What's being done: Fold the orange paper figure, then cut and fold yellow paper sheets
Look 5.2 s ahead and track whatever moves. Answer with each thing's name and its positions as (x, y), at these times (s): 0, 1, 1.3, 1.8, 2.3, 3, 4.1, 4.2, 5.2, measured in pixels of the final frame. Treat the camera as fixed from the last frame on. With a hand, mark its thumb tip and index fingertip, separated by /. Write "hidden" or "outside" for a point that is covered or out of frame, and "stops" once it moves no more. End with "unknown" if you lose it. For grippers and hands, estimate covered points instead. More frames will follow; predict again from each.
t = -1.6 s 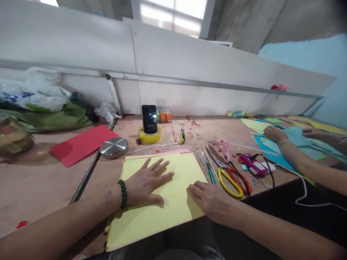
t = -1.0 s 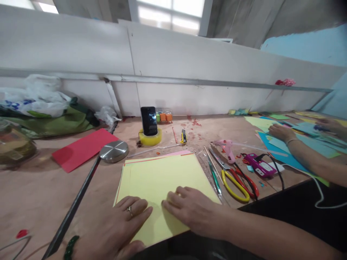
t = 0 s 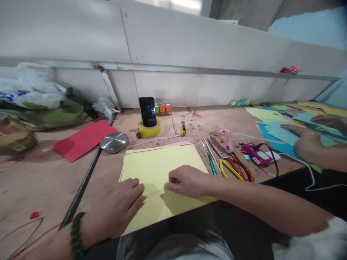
yellow paper sheet: (158, 170) (161, 170) (159, 173) (159, 174) (157, 172) (155, 173) (165, 176) (168, 176) (168, 179)
green craft knife: (211, 163) (211, 163) (211, 163) (211, 163) (211, 163) (211, 163) (211, 163) (211, 163) (205, 159)
left hand: (144, 194)/(138, 204) (131, 200)/(118, 205) (147, 185)/(144, 169) (131, 222)/(135, 192) unknown
right hand: (168, 185)/(174, 188) (198, 181)/(209, 183) (182, 172)/(184, 171) (180, 185)/(176, 187) (164, 178)/(160, 158) (162, 156)/(160, 152) (220, 177)/(211, 177) (219, 166)/(218, 168) (209, 164)/(209, 165)

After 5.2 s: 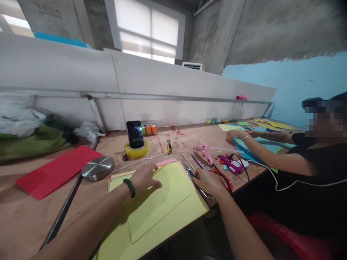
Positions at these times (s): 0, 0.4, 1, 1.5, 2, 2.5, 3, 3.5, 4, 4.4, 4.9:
yellow paper sheet: (158, 201) (158, 201) (158, 202) (157, 203) (157, 202) (159, 208) (158, 207) (160, 203) (159, 204) stops
green craft knife: (191, 174) (194, 171) (242, 171) (240, 173) (228, 173) (231, 175) (235, 193) (233, 202) (232, 204) (228, 205) (223, 207)
left hand: (160, 184)/(158, 172) (160, 184)/(157, 173) (160, 184)/(154, 177) (160, 179)/(157, 171) (159, 183)/(159, 170) (168, 180)/(158, 180) (170, 178)/(164, 178) (181, 212)/(183, 192) unknown
right hand: (196, 178)/(196, 179) (201, 177)/(199, 177) (227, 177)/(224, 174) (220, 187)/(213, 182) (216, 190)/(209, 185) (218, 188)/(213, 188) (215, 205)/(215, 210) (217, 220)/(217, 221) (217, 220)/(217, 222) (215, 221)/(215, 223) (211, 222)/(211, 225)

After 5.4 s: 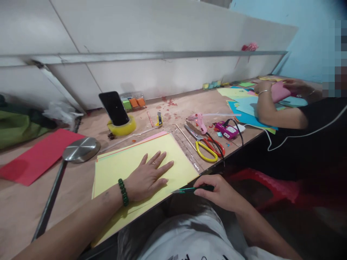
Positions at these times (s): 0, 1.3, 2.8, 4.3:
green craft knife: (191, 190) (189, 190) (178, 199) (162, 209)
left hand: (169, 179)/(172, 163) (152, 180)/(156, 162) (153, 180)/(158, 162) (147, 178)/(151, 160)
right hand: (193, 190)/(193, 192) (194, 190)/(194, 192) (182, 199)/(183, 202) (167, 211)/(166, 213)

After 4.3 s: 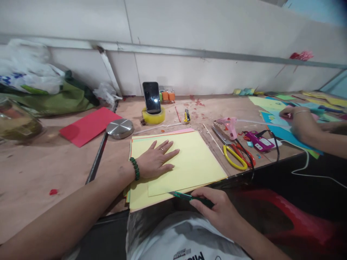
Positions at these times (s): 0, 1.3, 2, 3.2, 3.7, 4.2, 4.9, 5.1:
yellow paper sheet: (173, 166) hidden hidden (171, 171) (172, 170) (171, 170) (174, 162) (177, 152)
green craft knife: (188, 197) (181, 200) (167, 212) (222, 152) stops
right hand: (193, 200)/(191, 202) (187, 202)/(185, 204) (174, 217)/(173, 218) unknown

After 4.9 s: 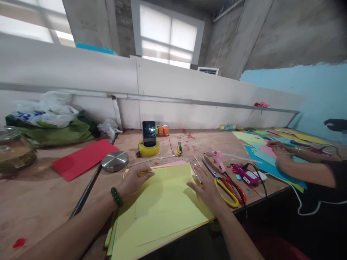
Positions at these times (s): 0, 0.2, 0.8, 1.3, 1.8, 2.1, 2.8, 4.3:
yellow paper sheet: (167, 199) (169, 187) (168, 202) (164, 193) (171, 185) (172, 192) (162, 198) (166, 212)
left hand: (153, 173)/(151, 177) (152, 168)/(152, 173) (137, 207)/(144, 217) (164, 225)/(174, 206) (153, 182)/(148, 193) (158, 208)/(161, 175) (158, 215)/(159, 228) (160, 199)/(159, 206)
right hand: (189, 182)/(191, 169) (192, 178)/(190, 172) (198, 202)/(185, 204) (193, 199)/(189, 202) (195, 174)/(195, 182) (193, 176)/(193, 164) (191, 197)/(187, 198) (203, 239)/(181, 207)

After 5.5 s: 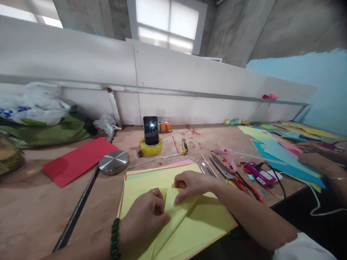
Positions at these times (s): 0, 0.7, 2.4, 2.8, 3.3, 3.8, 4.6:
yellow paper sheet: (172, 211) (159, 186) (174, 183) (178, 183) stops
left hand: (162, 218)/(156, 220) (156, 177)/(154, 182) (177, 170)/(173, 174) (179, 172)/(175, 176) (180, 172)/(177, 179) (181, 171)/(177, 181) (179, 167)/(174, 177)
right hand: (175, 206)/(179, 192) (172, 186)/(181, 180) (175, 165)/(174, 154) (177, 164)/(179, 155) (177, 163)/(180, 151) (177, 163)/(180, 151) (177, 162)/(179, 154)

